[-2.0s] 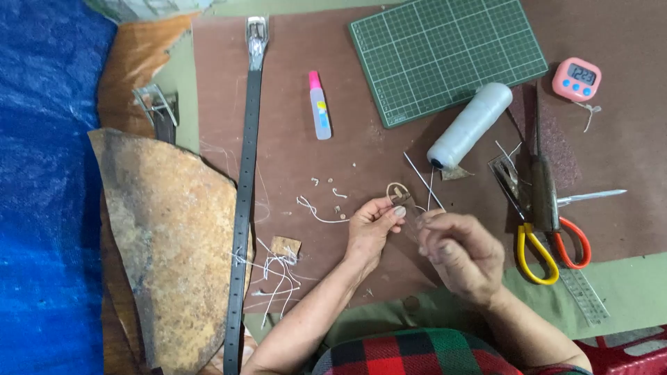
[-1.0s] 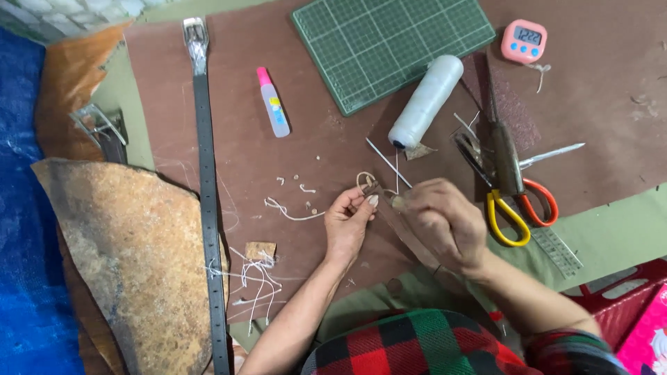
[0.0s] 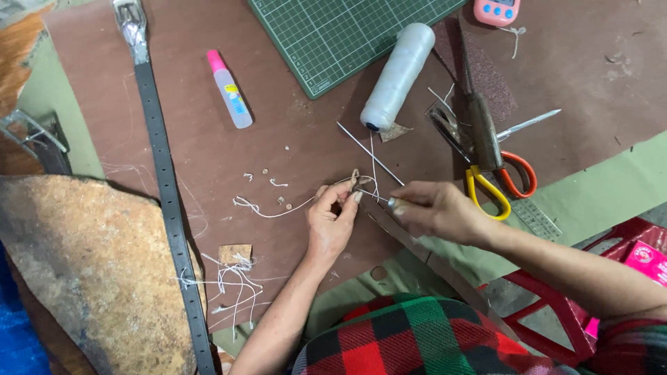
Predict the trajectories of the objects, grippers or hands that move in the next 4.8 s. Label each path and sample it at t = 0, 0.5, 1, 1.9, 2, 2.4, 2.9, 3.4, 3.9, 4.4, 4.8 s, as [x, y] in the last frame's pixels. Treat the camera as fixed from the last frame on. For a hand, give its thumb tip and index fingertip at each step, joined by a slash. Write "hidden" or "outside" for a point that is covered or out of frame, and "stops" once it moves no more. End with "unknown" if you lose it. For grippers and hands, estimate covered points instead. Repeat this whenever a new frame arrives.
wooden-handled awl: [400, 206] [397, 203] [377, 197] [388, 191] [387, 186] [371, 185] [385, 151] [356, 179] [361, 185] [398, 211] [381, 194]
brown leather strap with buckle: [411, 243] [405, 241] [405, 241] [400, 237] [400, 237] [395, 232] [395, 229] [392, 229] [395, 233] stops
left hand: [357, 195]/[352, 183] [351, 193]/[344, 183] [345, 192]/[339, 185] [344, 187]/[334, 177] [346, 188]/[336, 176] [347, 185]/[337, 174] [349, 186]/[339, 176] [341, 185]/[336, 172] [341, 184]/[330, 170] [351, 189]/[348, 176] [344, 187]/[339, 177]
right hand: [394, 213]/[387, 201] [392, 196]/[389, 200] [384, 210]/[377, 196] [392, 190]/[391, 184] [388, 185]/[389, 185] [375, 198]/[379, 193] [392, 142]/[400, 125] [386, 193]/[381, 201] [385, 198]/[366, 194] [407, 215]/[384, 197] [389, 208]/[361, 197]

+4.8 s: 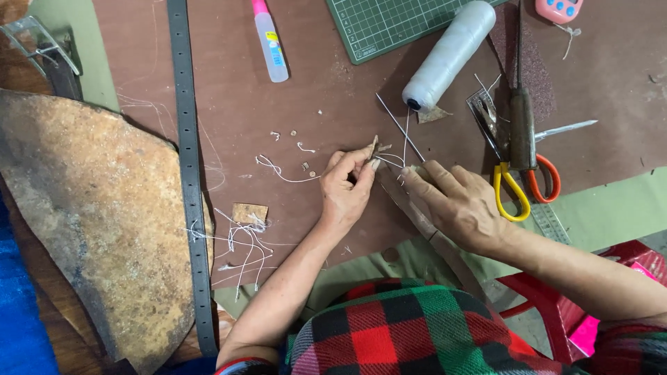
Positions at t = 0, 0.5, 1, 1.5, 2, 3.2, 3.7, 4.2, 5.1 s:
wooden-handled awl: [417, 173] [419, 187] [420, 177] [412, 172] [403, 178] [406, 183] [435, 220] [456, 247] [460, 259]
brown leather strap with buckle: [419, 221] [422, 222] [419, 222] [418, 220] [414, 216] [439, 245] [426, 204] [449, 223] [451, 238]
left hand: [373, 162]/[371, 150] [375, 161]/[373, 148] [373, 162]/[370, 147] [366, 158]/[362, 146] [368, 159]/[365, 148] [368, 158]/[367, 142] [407, 202]/[409, 201] [439, 247]/[445, 254] [448, 263]/[455, 263]
right hand: [422, 189]/[396, 173] [425, 192]/[412, 172] [416, 186]/[410, 165] [413, 176]/[405, 170] [409, 190]/[400, 167] [400, 198]/[397, 167] [425, 233]/[426, 208] [443, 258]/[450, 232] [442, 267]/[447, 238]

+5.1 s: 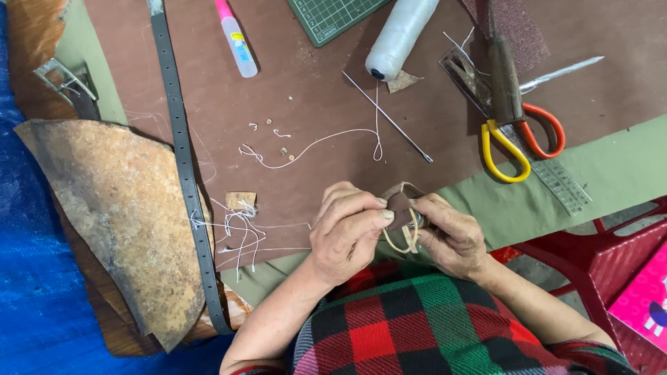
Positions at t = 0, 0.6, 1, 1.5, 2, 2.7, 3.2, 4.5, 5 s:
wooden-handled awl: [423, 221] [410, 216] [402, 207] [399, 200] [382, 180] [364, 180] [371, 180] [374, 175] [381, 169]
brown leather strap with buckle: [400, 198] [362, 183] [356, 176] [352, 169] [360, 171] [349, 155] [345, 166] [351, 167] [359, 179]
left hand: [385, 218]/[392, 217] [353, 183]/[348, 175] [354, 170]/[345, 165] [352, 164]/[339, 161] [341, 148]/[331, 145] [329, 144]/[321, 140] [329, 146]/[318, 140] [336, 145]/[326, 138] [337, 147]/[327, 139]
right hand: [407, 231]/[407, 201] [426, 223]/[393, 195] [406, 221]/[388, 184] [411, 200]/[391, 179] [382, 196]/[381, 164] [366, 193]/[361, 163] [385, 178]/[363, 175] [381, 177]/[370, 163] [396, 166]/[377, 155]

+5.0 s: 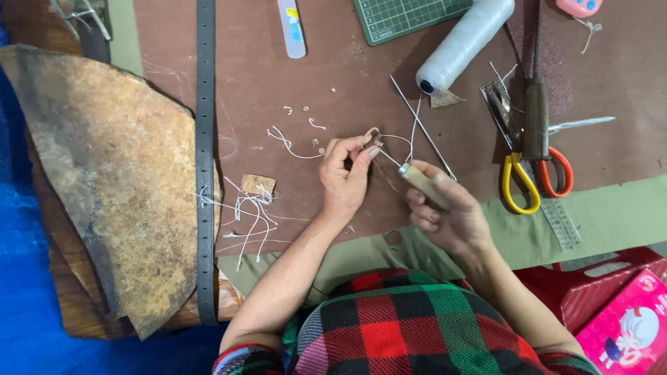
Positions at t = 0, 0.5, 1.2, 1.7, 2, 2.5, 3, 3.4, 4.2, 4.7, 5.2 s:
wooden-handled awl: [417, 178] [398, 176] [405, 182] [409, 179] [425, 180] [430, 158] [443, 157] stops
brown leather strap with buckle: [392, 183] [378, 171] [385, 180] [388, 181] [396, 195] [410, 219] [401, 212] [401, 208] [397, 206] [398, 208] [401, 210]
left hand: [375, 147]/[367, 137] [363, 142]/[357, 131] [377, 146]/[365, 135] [364, 140]/[363, 130] [375, 148]/[374, 138] [386, 157]/[370, 131] [386, 160]/[375, 149] [381, 158]/[375, 148] [377, 155]/[378, 149] [378, 156]/[382, 151] [391, 161]/[382, 154]
right hand: [437, 178]/[412, 163] [389, 194]/[390, 166] [406, 200]/[406, 166] [416, 195]/[410, 161] [439, 192]/[421, 158] [431, 170]/[432, 147] [395, 166]/[399, 148] [393, 156]/[396, 147] stops

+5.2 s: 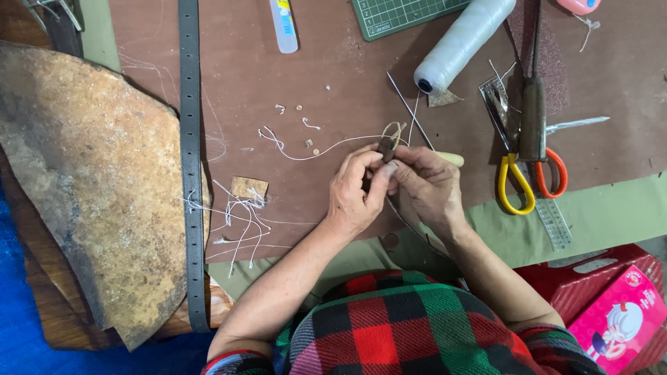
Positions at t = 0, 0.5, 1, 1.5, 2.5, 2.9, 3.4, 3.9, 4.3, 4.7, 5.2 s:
wooden-handled awl: [448, 159] [406, 187] [369, 212] [391, 209] [401, 197] [403, 195] [409, 176] [414, 173] [404, 166] [409, 164] [407, 176]
brown leather strap with buckle: [401, 215] [388, 156] [401, 214] [411, 223] [384, 185] [385, 183] [408, 212] [406, 211] [413, 215] [416, 217] [396, 202]
left hand: [391, 165]/[382, 157] [383, 161]/[376, 156] [368, 150]/[370, 147] [377, 154]/[368, 130] [368, 150]/[362, 139] [371, 148]/[369, 139] [363, 144]/[362, 137] [365, 149]/[365, 140] [361, 147]/[359, 139] [364, 147]/[364, 142] [359, 145]/[354, 132]
right hand: [390, 163]/[393, 151] [390, 195]/[388, 158] [391, 161]/[391, 130] [381, 149]/[380, 141] [417, 187]/[408, 166] [410, 204]/[389, 183] [399, 195]/[401, 162] [408, 184]/[411, 161] [405, 179]/[397, 165] [413, 177]/[404, 167] [425, 167]/[405, 169]

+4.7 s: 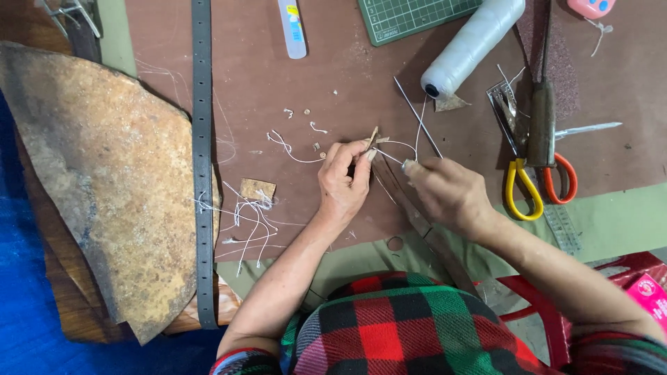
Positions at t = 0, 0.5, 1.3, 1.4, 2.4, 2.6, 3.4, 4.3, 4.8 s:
wooden-handled awl: [414, 169] [412, 180] [409, 159] [411, 165] [395, 166] [402, 159] [405, 164] [412, 167] [406, 168]
brown leather strap with buckle: [419, 221] [399, 206] [412, 215] [412, 217] [412, 216] [411, 215] [414, 216] stops
left hand: [369, 151]/[369, 146] [364, 149]/[359, 137] [361, 148]/[358, 139] [359, 148]/[356, 139] [356, 146]/[352, 138] [355, 145]/[352, 136] [362, 147]/[358, 136] stops
right hand: [417, 182]/[408, 171] [430, 171]/[410, 173] [420, 169]/[415, 158] [417, 172]/[416, 159] [404, 184]/[386, 178] [418, 159]/[413, 152] [414, 178]/[411, 163] [435, 158]/[416, 160] [402, 181]/[402, 151]

